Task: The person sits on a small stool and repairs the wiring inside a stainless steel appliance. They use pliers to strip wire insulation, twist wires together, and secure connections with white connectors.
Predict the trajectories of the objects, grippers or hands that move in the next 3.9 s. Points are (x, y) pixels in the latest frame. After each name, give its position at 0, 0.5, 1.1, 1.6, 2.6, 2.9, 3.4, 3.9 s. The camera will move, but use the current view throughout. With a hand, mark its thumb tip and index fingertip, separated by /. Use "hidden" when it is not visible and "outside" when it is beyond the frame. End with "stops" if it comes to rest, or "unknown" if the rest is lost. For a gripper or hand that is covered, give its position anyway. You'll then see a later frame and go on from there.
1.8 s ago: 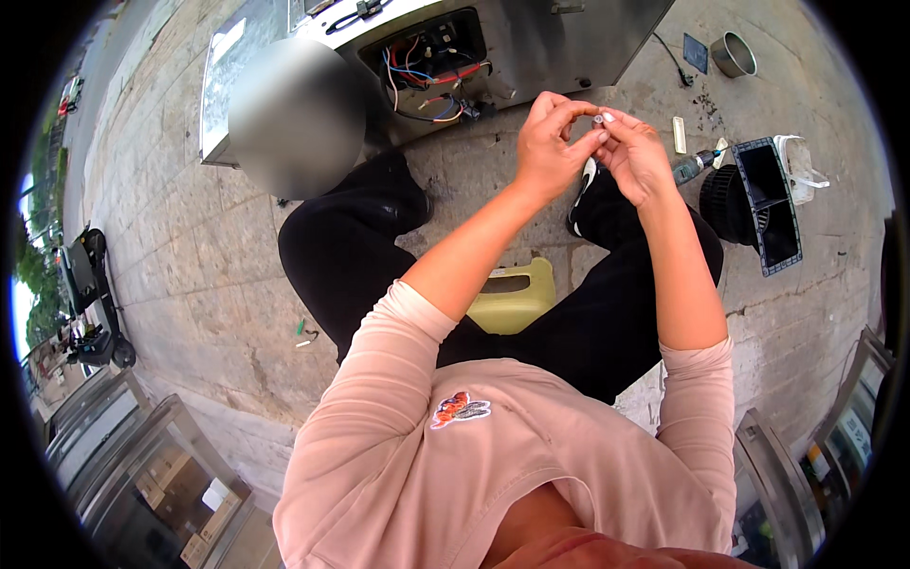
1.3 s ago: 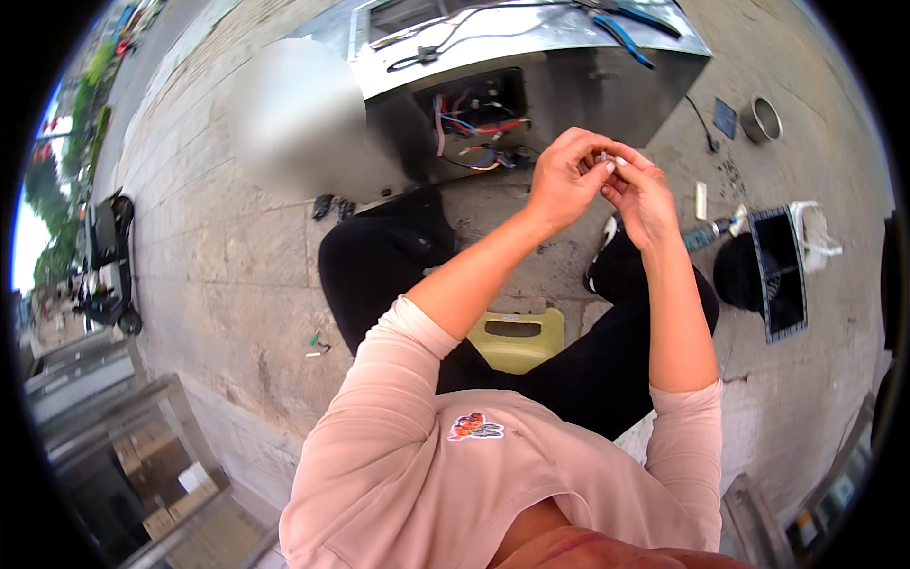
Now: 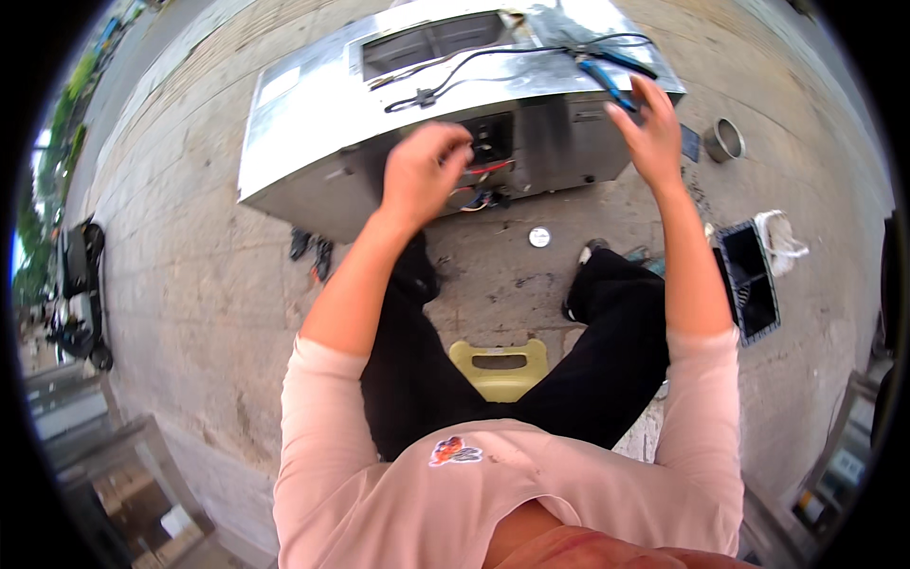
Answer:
blue-handled wire stripping pliers: (597, 68) (642, 94) (619, 213) (594, 251) (566, 267) (574, 264) (564, 269) (561, 271)
black capacitor with lead wires: (499, 198) (499, 198) (494, 183) (520, 260) (532, 254) stops
left hand: (468, 150)/(467, 136) (479, 255)/(476, 247) (513, 214)/(509, 195) (532, 242)/(533, 235) (546, 245)/(545, 238) (540, 236)/(537, 229) (543, 225)/(538, 224) (540, 223)/(534, 222)
right hand: (610, 108)/(634, 79) (638, 97)/(650, 79) (607, 225)/(597, 209) (582, 269)/(573, 256) (556, 279)/(545, 277) (563, 277)/(552, 279) (558, 292)/(542, 278) (548, 298)/(545, 283)

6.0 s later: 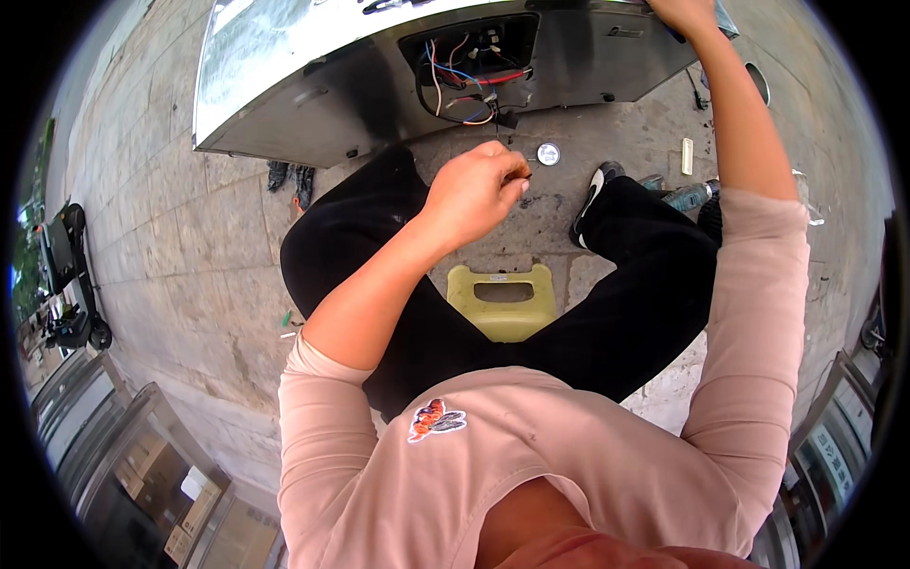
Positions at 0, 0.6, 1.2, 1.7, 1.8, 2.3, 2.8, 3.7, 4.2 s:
black capacitor with lead wires: hidden (560, 166) (570, 171) (545, 158) (540, 155) hidden hidden hidden hidden
bundle of colored appliance wires: (476, 78) (477, 83) (521, 117) (514, 90) (515, 85) (515, 86) (511, 87) (515, 88) (524, 84)
left hand: (522, 187)/(520, 176) (490, 127)/(486, 112) (512, 138)/(509, 129) (502, 103)/(504, 96) (502, 100)/(503, 90) (491, 100)/(497, 89) (502, 115)/(504, 103) (508, 114)/(508, 108) (511, 118)/(519, 93)
right hand: outside (569, 140)/(557, 137) (555, 130)/(538, 122) (510, 117)/(502, 112) (508, 113)/(501, 110) (513, 113)/(511, 109) (523, 122)/(516, 112) (527, 119)/(522, 110) (532, 117)/(528, 107)

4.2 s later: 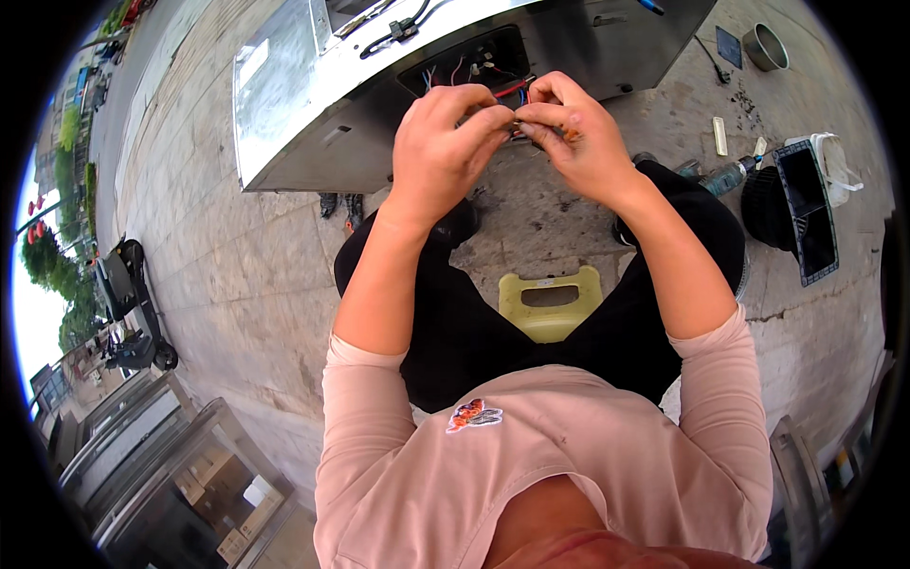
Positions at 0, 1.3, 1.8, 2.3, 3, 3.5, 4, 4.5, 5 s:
black capacitor with lead wires: hidden hidden hidden hidden hidden hidden hidden (523, 166) (535, 153)
bundle of colored appliance wires: (512, 97) (504, 101) (506, 98) (507, 100) (506, 96) (505, 100) (501, 98) (485, 99) (492, 100)
left hand: (500, 133)/(498, 109) (503, 135)/(497, 125) (507, 132)/(492, 122) (499, 138)/(485, 122) (498, 131)/(485, 130) (492, 126)/(493, 128) (498, 136)/(494, 130) (472, 147)/(482, 136) (372, 54)/(381, 38)
right hand: (522, 128)/(517, 118) (521, 133)/(517, 123) (524, 132)/(520, 122) (523, 133)/(519, 123) (523, 129)/(520, 119) (519, 131)/(515, 121) (517, 135)/(516, 128) (509, 144)/(507, 138) (512, 122)/(510, 117)

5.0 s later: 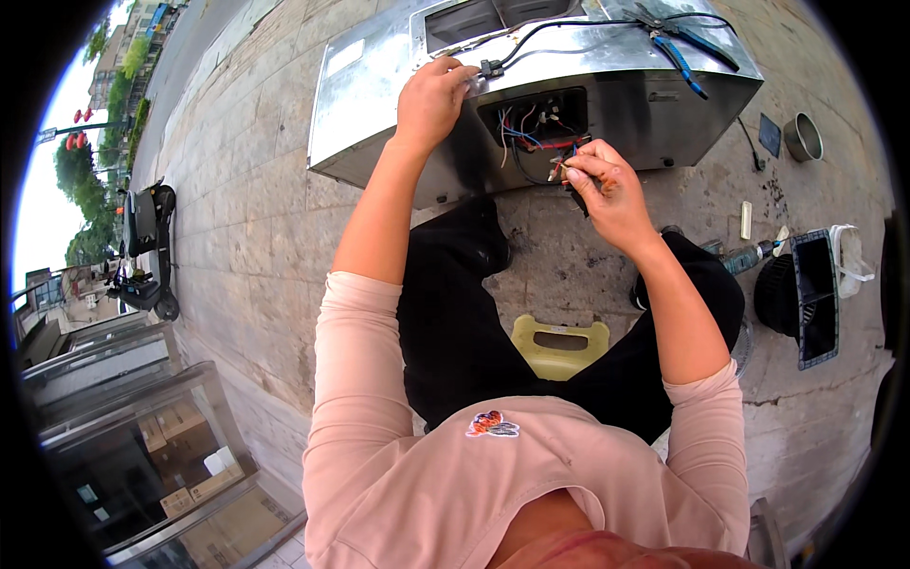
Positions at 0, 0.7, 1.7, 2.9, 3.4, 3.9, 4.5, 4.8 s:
small white wire connector: hidden (528, 140) (548, 140) (587, 137) (600, 123) (597, 136) (598, 137) (588, 129)
bundle of colored appliance wires: (555, 149) (558, 153) (565, 149) (573, 151) (588, 145) (589, 156) (586, 154) (583, 145)
left hand: (463, 83)/(474, 72) (520, 133)/(527, 126) (543, 137)/(550, 132) (571, 144)/(572, 119) (587, 145)/(581, 136) (582, 154)/(579, 149) (577, 152)/(585, 134) (568, 147)/(578, 127)
right hand: (567, 171)/(566, 167) (569, 165)/(566, 161) (569, 163)/(568, 160) (584, 149)/(577, 149) (597, 136)/(585, 130) (603, 135)/(598, 122) (605, 139)/(604, 116) (670, 77)/(707, 34)

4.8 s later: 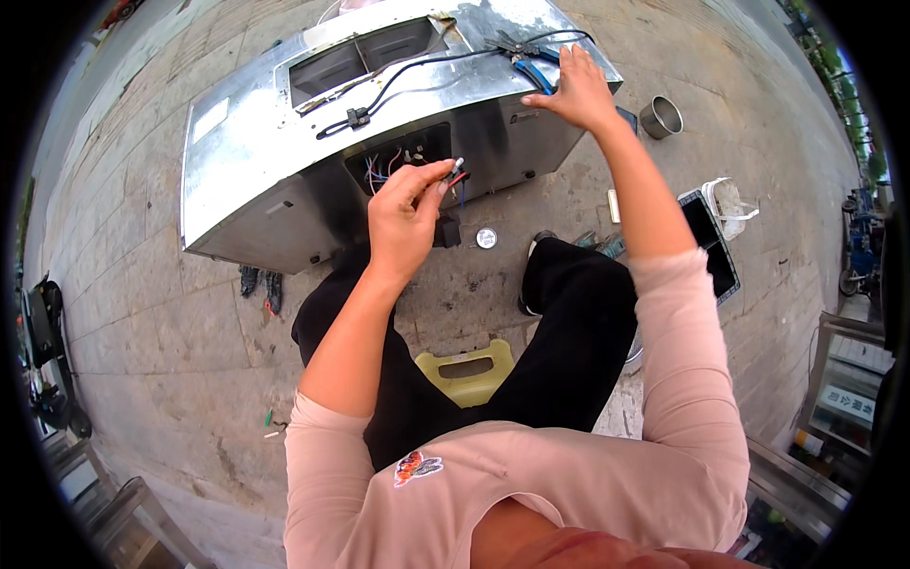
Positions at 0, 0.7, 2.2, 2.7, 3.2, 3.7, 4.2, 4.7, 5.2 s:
blue-handled wire stripping pliers: (528, 60) (496, 176) (477, 189) (514, 149) (542, 124) (568, 102) (568, 102) (568, 102) (531, 71)
small white wire connector: (458, 165) (462, 178) hidden (447, 170) (418, 167) (410, 172) hidden hidden hidden
black capacitor with lead wires: (446, 230) (439, 237) (452, 242) (445, 234) (426, 237) (414, 244) (414, 279) (466, 243) (446, 233)
bundle of colored appliance wires: (455, 181) (449, 188) hidden (440, 184) (426, 183) (423, 185) (401, 189) stops
left hand: (441, 186)/(448, 165) (440, 188)/(451, 174) (454, 193)/(464, 180) (437, 187)/(439, 168) (413, 185)/(411, 167) (405, 193)/(404, 174) (424, 252)/(424, 246) (468, 223)/(461, 223) (454, 208)/(450, 206)
right hand: (528, 97)/(565, 50) (495, 214)/(470, 203) (467, 222)/(470, 220) (487, 168)/(506, 146) (522, 67)/(550, 56) (451, 202)/(454, 215) (480, 197)/(476, 202) (490, 174)/(497, 156) (549, 98)/(565, 55)

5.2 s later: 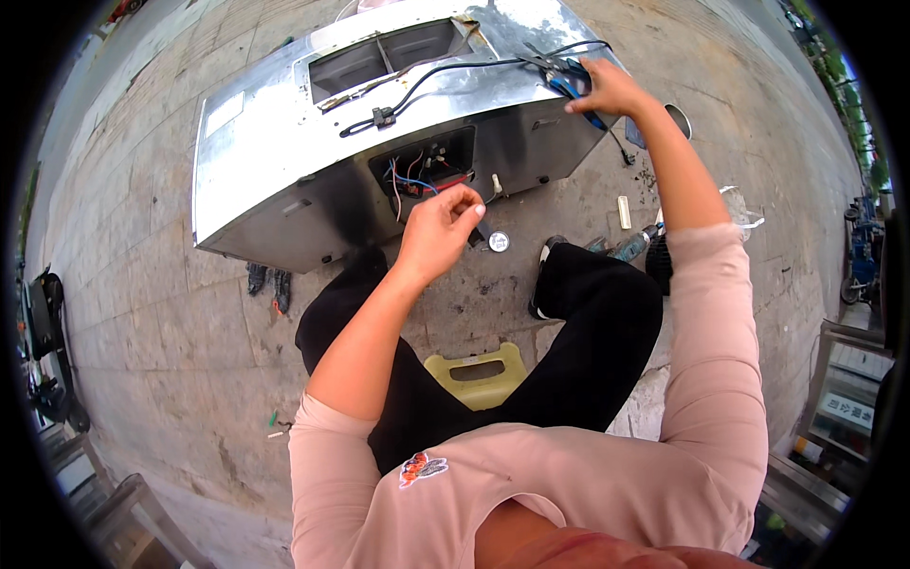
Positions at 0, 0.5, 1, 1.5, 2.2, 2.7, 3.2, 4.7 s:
blue-handled wire stripping pliers: (563, 77) (537, 273) (513, 243) (514, 255) (517, 254) (516, 255) (518, 254) (516, 266)
left hand: (487, 209)/(482, 207) (482, 200)/(479, 200) (487, 221)/(479, 220) (484, 217)/(480, 213) (484, 207)/(480, 204) (486, 211)/(481, 206) (489, 209)/(486, 203) (493, 246)/(488, 226)
right hand: (580, 104)/(596, 63) (530, 292)/(519, 284) (505, 262)/(499, 261) (508, 267)/(494, 270) (512, 270)/(497, 274) (504, 270)/(511, 276) (501, 271)/(508, 274) (510, 279)/(516, 274)

